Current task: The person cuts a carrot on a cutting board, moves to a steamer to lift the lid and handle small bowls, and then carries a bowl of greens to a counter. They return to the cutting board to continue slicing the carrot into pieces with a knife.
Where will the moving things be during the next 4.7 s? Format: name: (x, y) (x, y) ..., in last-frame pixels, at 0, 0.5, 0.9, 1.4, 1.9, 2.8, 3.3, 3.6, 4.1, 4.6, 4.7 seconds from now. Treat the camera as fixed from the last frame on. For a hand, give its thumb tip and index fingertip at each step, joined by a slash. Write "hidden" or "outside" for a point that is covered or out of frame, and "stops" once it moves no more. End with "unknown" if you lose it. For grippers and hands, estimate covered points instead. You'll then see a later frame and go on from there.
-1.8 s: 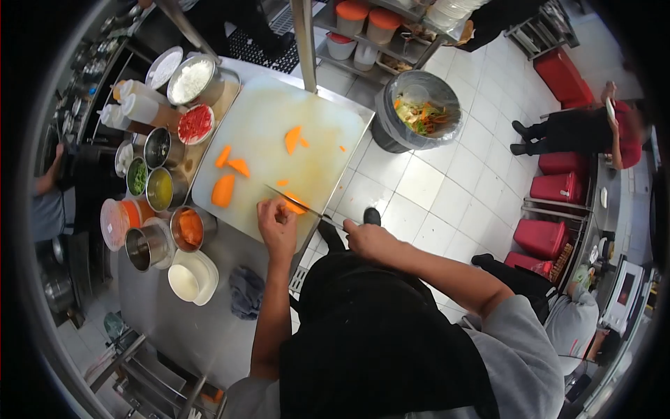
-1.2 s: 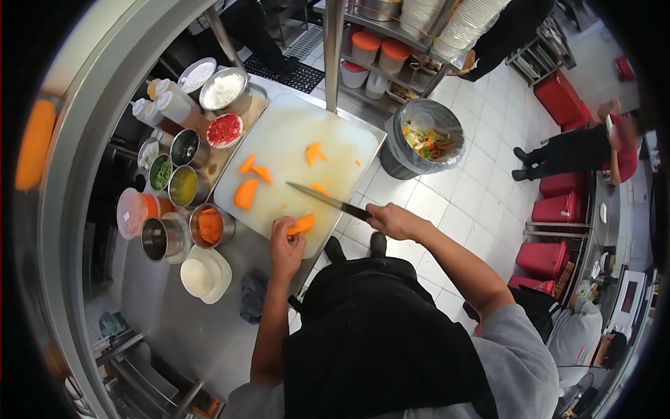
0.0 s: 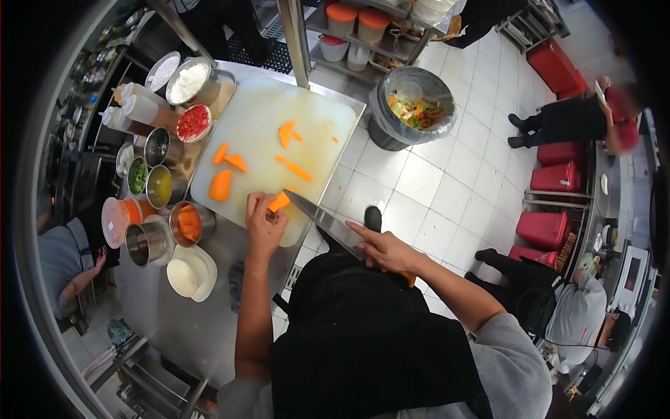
chef's knife with yellow handle: (337, 229) (330, 227) (320, 221) (315, 217) (334, 224) (315, 220) (334, 201) (328, 218) (337, 207) (347, 190) (349, 189)
left hand: (279, 209)/(277, 195) (275, 210)/(272, 197) (277, 210)/(273, 197) (275, 209)/(271, 197) (274, 211)/(270, 201) (276, 213)/(271, 201) (272, 211)/(267, 201) (274, 210)/(267, 201) (283, 212)/(275, 198) (297, 180)/(285, 154) (292, 182)/(279, 159)
right hand: (362, 243)/(349, 219) (354, 244)/(343, 218) (342, 238)/(332, 210) (336, 230)/(322, 201) (361, 240)/(347, 213) (340, 236)/(328, 210) (357, 214)/(343, 191) (355, 232)/(341, 205) (361, 225)/(353, 202) (365, 208)/(361, 190) (368, 209)/(364, 189)

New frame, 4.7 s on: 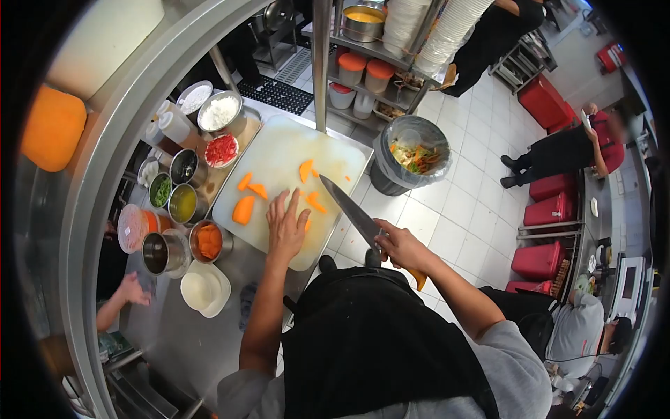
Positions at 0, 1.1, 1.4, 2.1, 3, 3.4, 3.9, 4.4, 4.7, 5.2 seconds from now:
chef's knife with yellow handle: (360, 220) (347, 236) (341, 240) (339, 243) (333, 242) (331, 242) (349, 239) (348, 246) (348, 247) (339, 247)
carved carrot chunk: (306, 224) (284, 227) (289, 223) (289, 223) (290, 223) (290, 223) (299, 225) (295, 227) stops
left hand: (311, 212)/(300, 191) (289, 231)/(280, 220) (292, 227)/(283, 217) (292, 228)/(283, 218) (291, 229)/(285, 219) (290, 227)/(284, 217) (300, 231)/(294, 220) stops
right hand: (376, 236)/(372, 221) (373, 258)/(363, 237) (369, 264)/(357, 239) (368, 263)/(353, 239) (361, 260)/(350, 239) (359, 260)/(348, 239) (380, 262)/(365, 232) (377, 259)/(359, 238) (376, 261)/(357, 239) (368, 262)/(349, 238)

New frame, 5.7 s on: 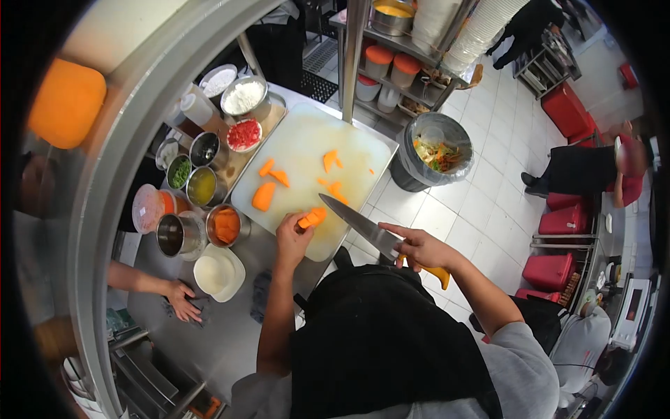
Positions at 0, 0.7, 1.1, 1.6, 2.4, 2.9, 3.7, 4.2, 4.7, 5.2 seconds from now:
chef's knife with yellow handle: (373, 233) (342, 241) (369, 188) (373, 175) (354, 185) (357, 190) (354, 195) (365, 199) (360, 196) (352, 210)
carved carrot chunk: (312, 218) (276, 238) (287, 235) (295, 219) (294, 225) (292, 239) (298, 237) (296, 234) stops
thin carrot trimmings: (337, 192) (337, 192) (334, 185) (331, 156) (337, 159) stops
left hand: (311, 224)/(306, 214) (276, 242)/(266, 233) (286, 239)/(281, 231) (292, 221)/(286, 217) (291, 233)/(285, 215) (300, 242)/(291, 239) (299, 243)/(285, 237) (299, 240)/(286, 233) (303, 233)/(288, 230) (304, 237)/(291, 230)
right hand: (397, 244)/(381, 223) (369, 250)/(348, 230) (392, 204)/(380, 185) (401, 183)/(391, 170) (389, 189)/(369, 178) (395, 191)/(380, 182) (382, 197)/(362, 188) (389, 195)/(365, 188) (392, 197)/(368, 186) (382, 207)/(353, 197)

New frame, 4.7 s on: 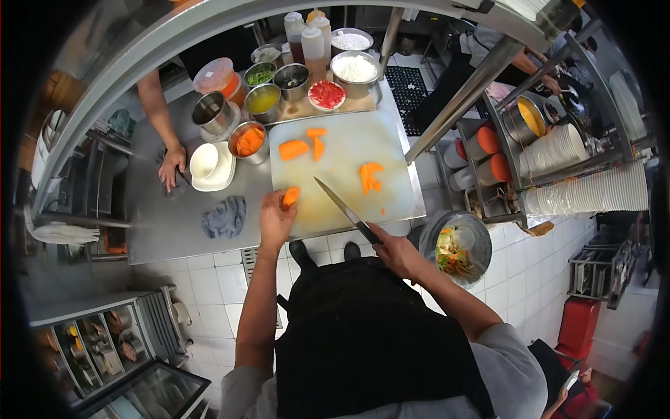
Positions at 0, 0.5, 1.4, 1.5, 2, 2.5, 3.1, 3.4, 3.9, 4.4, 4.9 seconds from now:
chef's knife with yellow handle: (356, 220) (339, 223) (340, 229) (339, 230) (339, 230) (339, 228) (336, 227) (332, 228) (337, 225) (336, 229) (333, 228)
right hand: (377, 245)/(370, 219) (362, 244)/(351, 215) (360, 242)/(346, 216) (360, 243)/(346, 216) (360, 245)/(345, 217) (360, 243)/(347, 215) (360, 247)/(345, 215) (355, 250)/(341, 217) (362, 247)/(348, 215) (359, 255)/(345, 220) (359, 256)/(342, 222)

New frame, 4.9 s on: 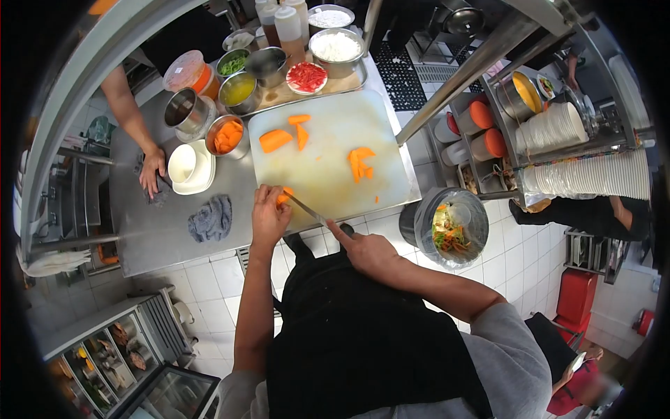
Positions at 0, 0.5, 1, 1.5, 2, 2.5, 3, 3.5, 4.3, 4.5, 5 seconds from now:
chef's knife with yellow handle: (325, 222) (339, 222) (335, 225) (338, 221) (329, 224) (323, 221) (334, 227) (334, 228) (334, 224) (332, 226) (329, 228)
right hand: (354, 249)/(333, 215) (363, 237)/(344, 208) (359, 240)/(341, 213) (363, 238)/(346, 209) (354, 247)/(338, 215) (349, 244)/(334, 211) (358, 241)/(342, 214) (356, 242)/(340, 216) (358, 244)/(342, 216) (358, 249)/(342, 218) (354, 257)/(340, 222)

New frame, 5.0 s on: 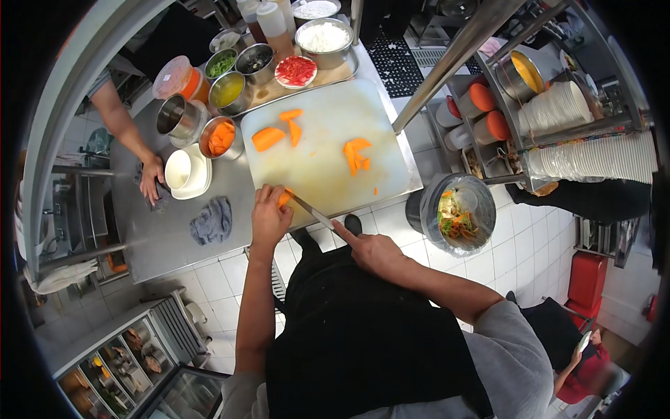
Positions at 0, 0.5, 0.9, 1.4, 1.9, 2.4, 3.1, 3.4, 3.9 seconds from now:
chef's knife with yellow handle: (328, 223) (333, 220) (337, 224) (334, 224) (331, 222) (340, 217) (332, 220) stops
right hand: (355, 252)/(338, 217) (362, 234)/(340, 207) (363, 236)/(344, 210) (358, 238)/(341, 212) (353, 235)/(335, 209) (364, 229)/(347, 202) (357, 236)/(338, 208) (363, 234)/(347, 203) (359, 235)/(342, 204)

